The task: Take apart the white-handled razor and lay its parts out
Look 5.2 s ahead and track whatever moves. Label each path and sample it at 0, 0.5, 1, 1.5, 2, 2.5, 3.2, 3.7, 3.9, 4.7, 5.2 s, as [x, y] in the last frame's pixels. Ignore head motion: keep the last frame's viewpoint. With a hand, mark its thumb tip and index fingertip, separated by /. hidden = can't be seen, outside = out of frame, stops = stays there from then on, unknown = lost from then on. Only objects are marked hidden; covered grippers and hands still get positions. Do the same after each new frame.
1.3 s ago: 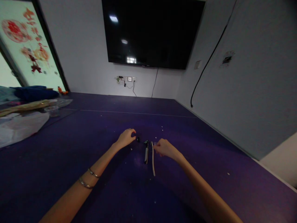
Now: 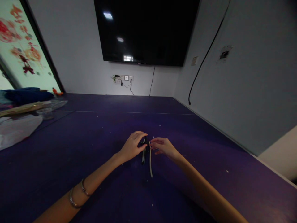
small black razor head: [146, 141] [148, 143] [150, 141] [150, 142] [150, 143] [156, 144] [156, 144] [156, 145] [156, 145] hidden hidden
left hand: [146, 144]/[148, 136] [148, 148]/[152, 139] [148, 145]/[150, 140] [147, 145]/[148, 143] [147, 145]/[148, 142] [146, 144]/[148, 143] [146, 145]/[148, 143] [146, 145]/[148, 145] [146, 146]/[148, 145] [145, 143]/[146, 144] [144, 144]/[146, 144]
right hand: [152, 145]/[151, 142] [150, 145]/[150, 143] [154, 141]/[154, 141] [154, 144]/[152, 143] [155, 144]/[152, 144] [159, 145]/[157, 145] [159, 145]/[156, 145] [159, 144]/[156, 145] [159, 144]/[157, 145] [159, 148]/[156, 143] [159, 148]/[155, 147]

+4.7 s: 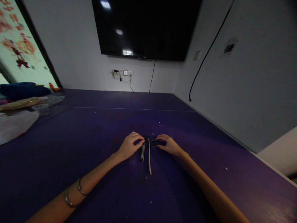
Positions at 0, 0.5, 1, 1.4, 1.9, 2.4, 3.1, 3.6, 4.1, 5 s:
silver-white and black razor handle: [143, 151] [143, 151] [143, 151] [143, 151] [143, 151] [143, 149] [143, 141] [149, 142] [175, 134] [189, 146]
left hand: [144, 140]/[146, 141] [144, 141]/[146, 141] [143, 141]/[145, 141] [143, 140]/[145, 142] [143, 141]/[143, 143] [148, 153]/[140, 157] [144, 146]/[140, 149] [150, 149]/[145, 149] [150, 156]/[146, 159] [149, 152]/[146, 155]
right hand: [158, 146]/[155, 140] [158, 145]/[155, 144] [159, 142]/[156, 141] [158, 146]/[154, 142] [158, 145]/[155, 141] [162, 138]/[159, 137] [153, 138]/[153, 134] [148, 143]/[150, 139] [174, 132]/[171, 130] [189, 143]/[186, 144]

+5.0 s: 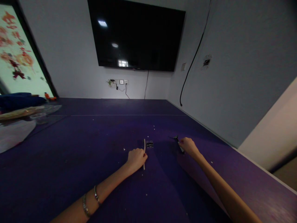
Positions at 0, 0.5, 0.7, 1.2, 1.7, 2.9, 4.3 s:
long curved white handle: [144, 154] [157, 153] [159, 153] [191, 144] [186, 148] hidden [186, 148]
clear pack of razor cartridges: [149, 144] [149, 144] [149, 144] [150, 144] [149, 144] [159, 147] [190, 144]
left hand: [145, 154]/[142, 157] [157, 154]/[155, 155] [160, 155]/[156, 156] [148, 145]/[148, 140] [147, 148]/[147, 139] [156, 152]/[156, 139] [146, 152]/[148, 144]
right hand: [180, 143]/[178, 144] [156, 146]/[155, 144] [157, 145]/[156, 143] [188, 139]/[187, 139] [184, 143]/[183, 144] [170, 151]/[165, 140] [193, 147]/[186, 138]

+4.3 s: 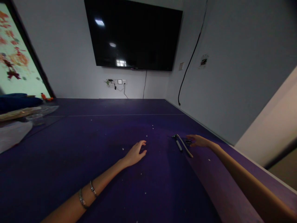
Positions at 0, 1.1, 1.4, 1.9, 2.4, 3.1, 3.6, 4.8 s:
left hand: [145, 151]/[146, 143] [141, 151]/[143, 144] [141, 150]/[142, 144] [122, 142]/[123, 138] [121, 144]/[122, 139] stops
right hand: [192, 146]/[184, 137] [192, 146]/[182, 139] [192, 145]/[182, 138] [172, 141]/[170, 137] [162, 149]/[159, 144] [162, 149]/[159, 144] [163, 149]/[160, 144] [179, 146]/[181, 149]

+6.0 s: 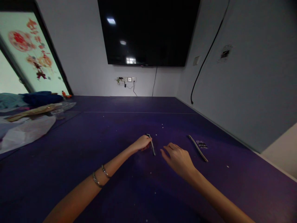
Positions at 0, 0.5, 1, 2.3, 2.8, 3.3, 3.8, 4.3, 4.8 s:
silver-white and black razor handle: [152, 146] [140, 146] stops
long curved white handle: [198, 149] [198, 149] [198, 148] [149, 145] [150, 147] stops
clear pack of razor cartridges: [202, 144] [202, 144] [202, 144] [202, 144] [202, 144] [202, 144] [203, 144] [175, 144] [161, 147]
left hand: [152, 138]/[151, 145] [142, 140]/[141, 144] [144, 140]/[141, 142] [144, 147]/[140, 149] [145, 144]/[140, 148] [143, 136]/[142, 141] [143, 137]/[142, 141] [159, 146]/[157, 140] [160, 154]/[158, 144]
right hand: [163, 150]/[164, 151] [191, 148]/[191, 150] [201, 152]/[205, 156] [148, 151]/[151, 154] [152, 149]/[156, 151] [208, 148]/[198, 137] [208, 148]/[199, 139] [179, 147]/[174, 137] [168, 152]/[160, 140]

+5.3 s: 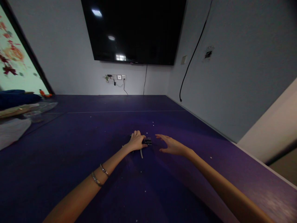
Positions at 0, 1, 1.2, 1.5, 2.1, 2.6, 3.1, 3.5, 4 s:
left hand: [148, 146]/[146, 139] [131, 135]/[131, 139] [128, 135]/[127, 140] [126, 135]/[126, 139] [122, 136]/[121, 132] [122, 136]/[122, 132] [122, 136]/[121, 132] [130, 140]/[128, 141] [135, 139]/[133, 140]
right hand: [161, 151]/[156, 136] [152, 148]/[150, 136] [151, 146]/[149, 135] [150, 146]/[148, 134] [164, 136]/[164, 131] stops

